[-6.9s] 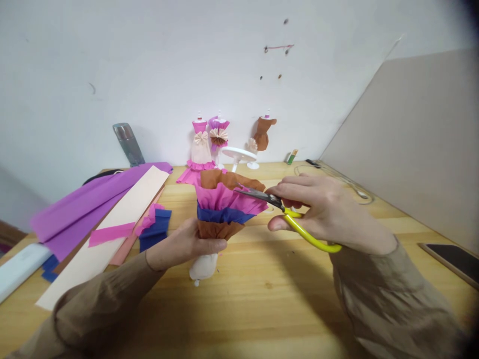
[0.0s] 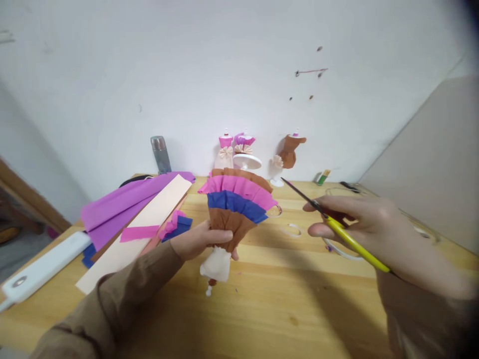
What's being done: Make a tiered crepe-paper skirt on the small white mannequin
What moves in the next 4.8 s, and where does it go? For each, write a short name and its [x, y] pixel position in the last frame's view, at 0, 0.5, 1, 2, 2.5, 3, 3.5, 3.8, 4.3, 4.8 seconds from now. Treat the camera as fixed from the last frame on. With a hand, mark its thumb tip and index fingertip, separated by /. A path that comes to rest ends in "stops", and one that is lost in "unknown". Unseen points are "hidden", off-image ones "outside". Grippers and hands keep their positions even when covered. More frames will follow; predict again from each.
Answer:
small white mannequin with tiered brown, blue and pink skirt: [231, 216] [217, 217] [215, 219] [221, 225] [228, 224] [228, 215] [232, 221] [233, 224] [234, 247] [218, 202]
scissors with yellow and red handles: hidden [312, 215] [301, 227] [285, 244] [276, 253] [274, 271] [274, 256] stops
left hand: [236, 238]/[238, 246] [204, 225]/[225, 248] [199, 226]/[215, 256] [208, 223]/[223, 257] [226, 232]/[236, 251] [235, 217]/[247, 233] [241, 244]/[244, 245] [242, 249]/[243, 248] [230, 237]/[225, 270] [197, 187]/[198, 188]

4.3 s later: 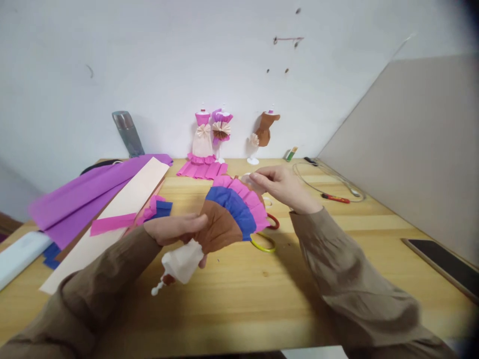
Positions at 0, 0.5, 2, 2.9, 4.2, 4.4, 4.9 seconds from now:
small white mannequin with tiered brown, blue and pink skirt: [214, 225] [197, 184] [206, 170] [206, 174] [202, 171] stops
left hand: [209, 216]/[206, 247] [173, 170]/[174, 171] [194, 168]/[189, 163] [199, 199]/[192, 198] [184, 169]/[175, 155] [212, 159]/[203, 149] [215, 159]/[209, 157]
right hand: [248, 176]/[256, 190] [239, 179]/[246, 198] [228, 193]/[237, 198] [222, 184]/[228, 189] [224, 181]/[225, 180] [216, 185]/[218, 188] [212, 186]/[218, 192]

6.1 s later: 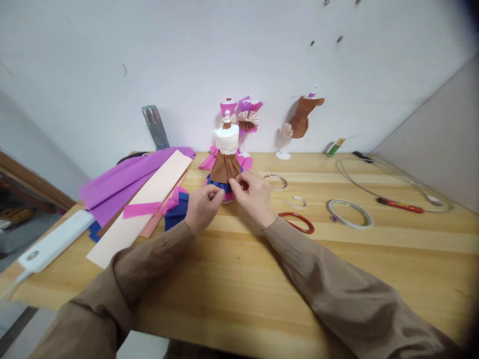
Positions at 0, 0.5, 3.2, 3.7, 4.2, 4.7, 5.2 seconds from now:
small white mannequin with tiered brown, blue and pink skirt: [226, 163] [225, 163] [241, 162] [242, 163] [240, 162] [235, 162] [234, 164]
left hand: [223, 190]/[220, 199] [228, 187]/[222, 193] [223, 160]/[224, 160] [227, 165]/[227, 167] [226, 166]/[225, 162] [243, 171]/[239, 141] [241, 159]/[237, 149]
right hand: [233, 179]/[239, 188] [226, 138]/[233, 106] [241, 115]/[240, 118] unknown

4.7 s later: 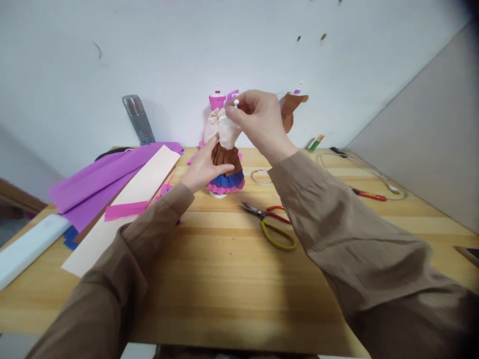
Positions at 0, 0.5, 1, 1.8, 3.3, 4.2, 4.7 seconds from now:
scissors with yellow and red handles: [268, 217] [268, 217] [268, 217] [268, 217] [259, 231] stops
left hand: [235, 166]/[230, 136] [233, 153]/[228, 144] [233, 159]/[227, 143] [213, 144]/[220, 142] [237, 216]/[236, 220] [237, 220]/[233, 226] [230, 216]/[228, 225]
right hand: [228, 111]/[229, 114] [233, 157]/[230, 150] [236, 169]/[230, 164] [263, 192]/[261, 192] [264, 233]/[262, 231] [263, 234]/[260, 234] [261, 235]/[260, 228]

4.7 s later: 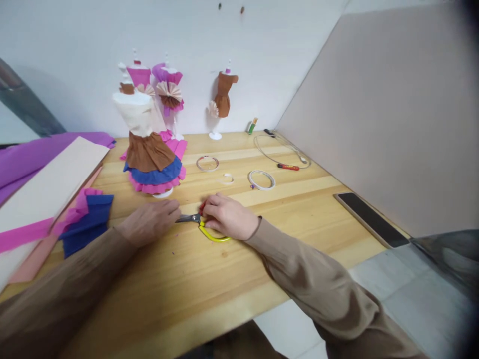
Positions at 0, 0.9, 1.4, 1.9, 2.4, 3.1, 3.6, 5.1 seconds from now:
long cream crepe-paper strip with brown strip beneath: [31, 207] [31, 207] [31, 207] [31, 207] [31, 207] [31, 207] [47, 203] [120, 222]
left hand: [170, 215]/[170, 224] [201, 226]/[194, 233] [189, 223]/[175, 244] [185, 237]/[191, 238] [172, 207]/[183, 206] [112, 192]/[103, 211] [62, 197]/[45, 187] [121, 219]/[118, 223]
right hand: [205, 225]/[204, 219] [197, 228]/[189, 225] [252, 173]/[253, 188] [257, 178]/[250, 175] [239, 180]/[237, 182] [203, 213]/[197, 208] [190, 211]/[182, 211] [173, 176]/[187, 179]

